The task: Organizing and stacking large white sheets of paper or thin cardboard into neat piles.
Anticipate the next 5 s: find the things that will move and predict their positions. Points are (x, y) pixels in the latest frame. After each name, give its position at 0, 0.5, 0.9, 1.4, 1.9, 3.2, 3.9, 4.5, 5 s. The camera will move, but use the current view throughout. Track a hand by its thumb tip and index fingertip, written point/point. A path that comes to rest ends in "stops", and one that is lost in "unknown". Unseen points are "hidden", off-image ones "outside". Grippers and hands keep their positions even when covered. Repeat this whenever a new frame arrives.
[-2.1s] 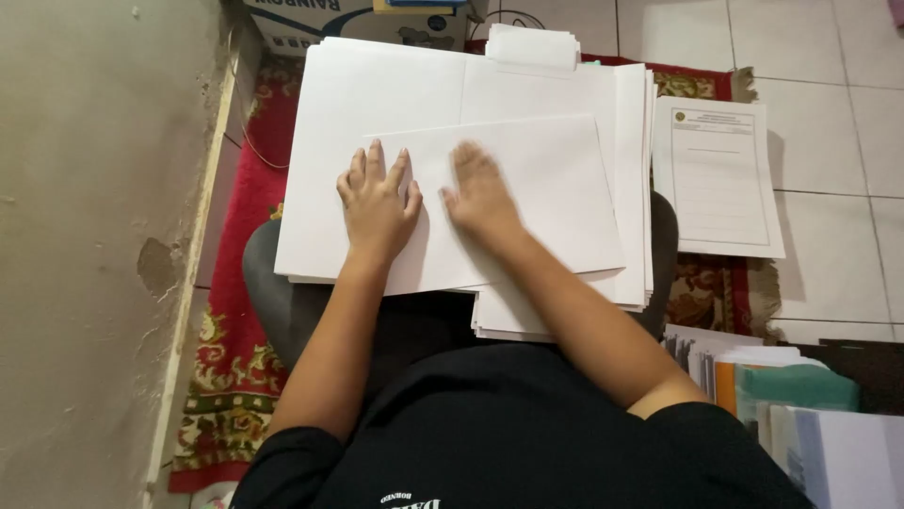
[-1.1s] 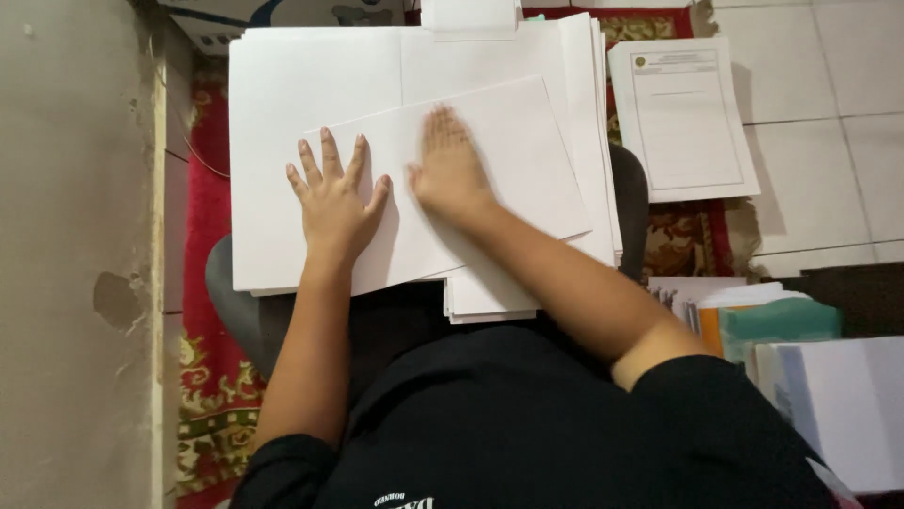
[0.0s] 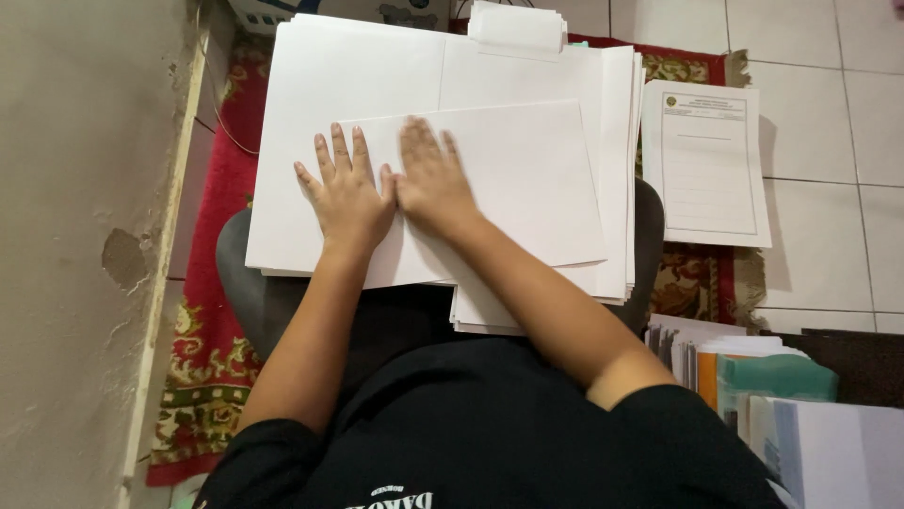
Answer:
right hand: (397, 180)/(404, 130) (547, 176)/(567, 135) (601, 246)/(583, 222) (594, 241)/(577, 237) (590, 244)/(576, 238) (597, 245)/(585, 222) (581, 247)/(579, 225) stops

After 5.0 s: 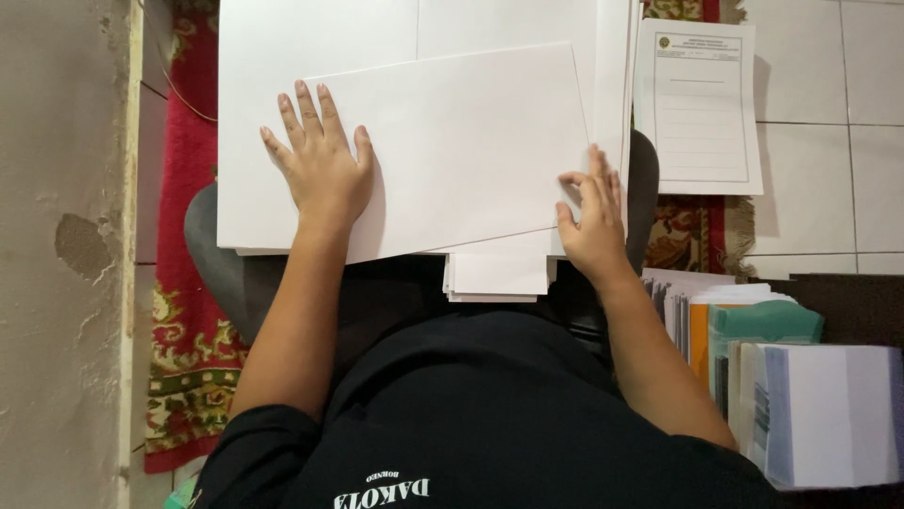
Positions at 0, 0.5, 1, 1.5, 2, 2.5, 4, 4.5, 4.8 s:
left hand: (359, 131)/(318, 90) (363, 132)/(321, 88) (360, 136)/(322, 95) (447, 161)/(428, 112) (365, 160)/(334, 120) (365, 165)/(326, 120) (400, 128)/(384, 84) (408, 110)/(399, 69) (401, 111)/(393, 67)
right hand: (563, 207)/(562, 186) (443, 209)/(446, 153) (517, 116)/(542, 70) (523, 166)/(547, 120) (388, 146)/(407, 83) (471, 57)/(499, 8) (517, 101)/(555, 59) (475, 110)/(502, 58) (411, 120)/(402, 67)

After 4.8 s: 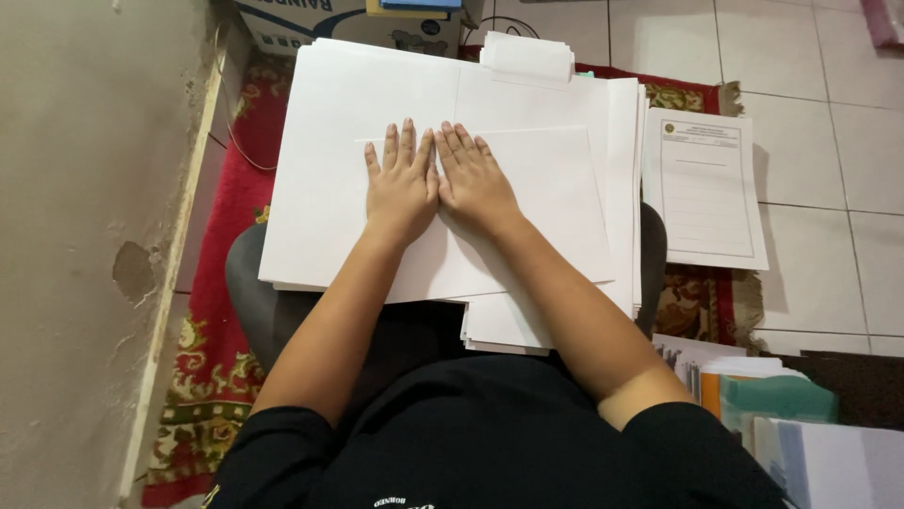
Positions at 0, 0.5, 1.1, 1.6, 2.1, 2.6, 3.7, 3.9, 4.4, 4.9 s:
left hand: (434, 172)/(430, 135) (418, 198)/(384, 160) (426, 241)/(393, 196) (446, 176)/(431, 139) (422, 175)/(416, 137) (419, 170)/(409, 134) (421, 172)/(416, 136) (417, 175)/(418, 137) (418, 219)/(398, 182) (428, 199)/(409, 160)
right hand: (442, 180)/(438, 134) (547, 183)/(573, 147) (542, 207)/(567, 169) (555, 186)/(586, 153) (442, 179)/(457, 129) (530, 171)/(565, 130) (457, 189)/(491, 146) (423, 174)/(436, 127) (552, 205)/(580, 170) (541, 199)/(569, 163)

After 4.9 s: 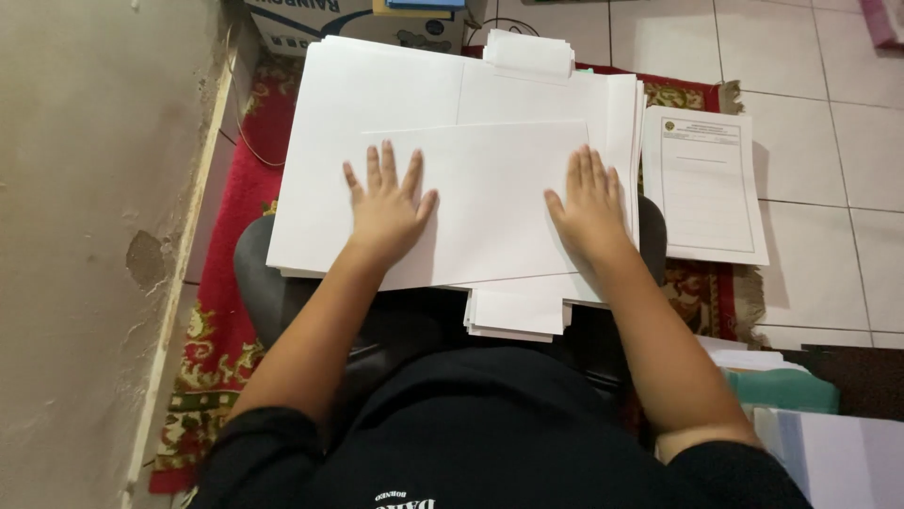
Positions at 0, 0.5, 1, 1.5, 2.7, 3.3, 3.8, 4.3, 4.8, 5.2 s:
folded white folder with printed cover: (480, 201) (485, 204) (483, 198) (485, 208) (476, 113) (483, 180) (810, 188) (722, 201) stops
left hand: (436, 192)/(417, 155) (439, 159)/(438, 126) (416, 247)/(391, 208) (451, 153)/(435, 122) (382, 217)/(412, 199) (478, 282)/(468, 245) (577, 230)/(587, 205) (547, 235)/(559, 212) stops
right hand: (547, 193)/(574, 159) (505, 150)/(536, 115) (565, 225)/(589, 193) (470, 159)/(477, 126) (669, 211)/(652, 206) (547, 273)/(553, 249) (782, 280)/(801, 274) (718, 273)/(742, 268) (710, 271)/(717, 271) (711, 273)/(714, 274)

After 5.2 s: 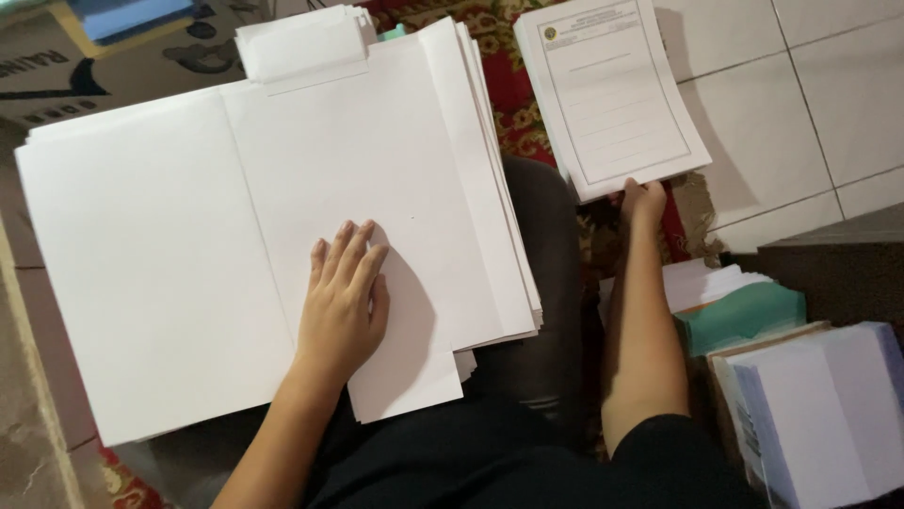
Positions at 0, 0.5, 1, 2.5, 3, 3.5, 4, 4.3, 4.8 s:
folded white folder with printed cover: (612, 93) (592, 117) stops
white folder sheet with flaps: (282, 233) (282, 233) (269, 283) (256, 244) (260, 243) (266, 241) stops
left hand: (377, 277)/(384, 247) (371, 318)/(378, 271) (344, 365)/(349, 344) (337, 354)/(323, 305) (333, 355)/(312, 303) (323, 350)/(309, 301) (324, 349)/(309, 298) (328, 348)/(310, 298) (353, 353)/(322, 298)
right hand: (626, 179)/(631, 177) (599, 226)/(595, 221) (412, 424)/(387, 384) (349, 319)/(352, 283) (343, 331)/(324, 271) (341, 320)/(334, 259) (328, 318)/(340, 252) (404, 268)/(452, 207) (401, 298)/(413, 239)

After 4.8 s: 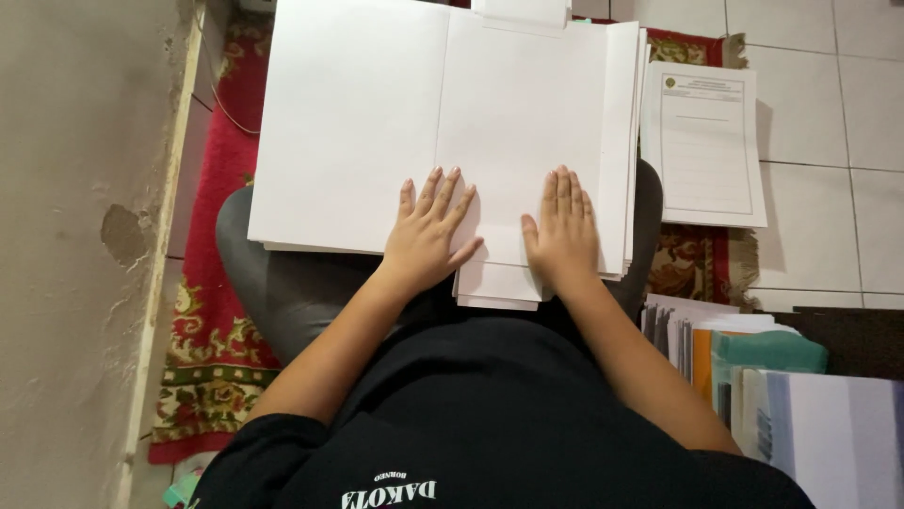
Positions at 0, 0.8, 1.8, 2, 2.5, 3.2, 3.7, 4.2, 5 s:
white folder sheet with flaps: (448, 133) (445, 131) (384, 120) stops
left hand: (479, 239)/(473, 188) (499, 258)/(516, 221) (467, 261)/(503, 232) (465, 252)/(503, 220) stops
right hand: (524, 217)/(552, 175) (603, 211)/(605, 194) (514, 213)/(531, 171) (515, 194)/(531, 152) (522, 149)/(532, 109) (511, 173)/(526, 128) (519, 165)/(520, 144) (519, 165)/(521, 151) (518, 164)/(521, 144)

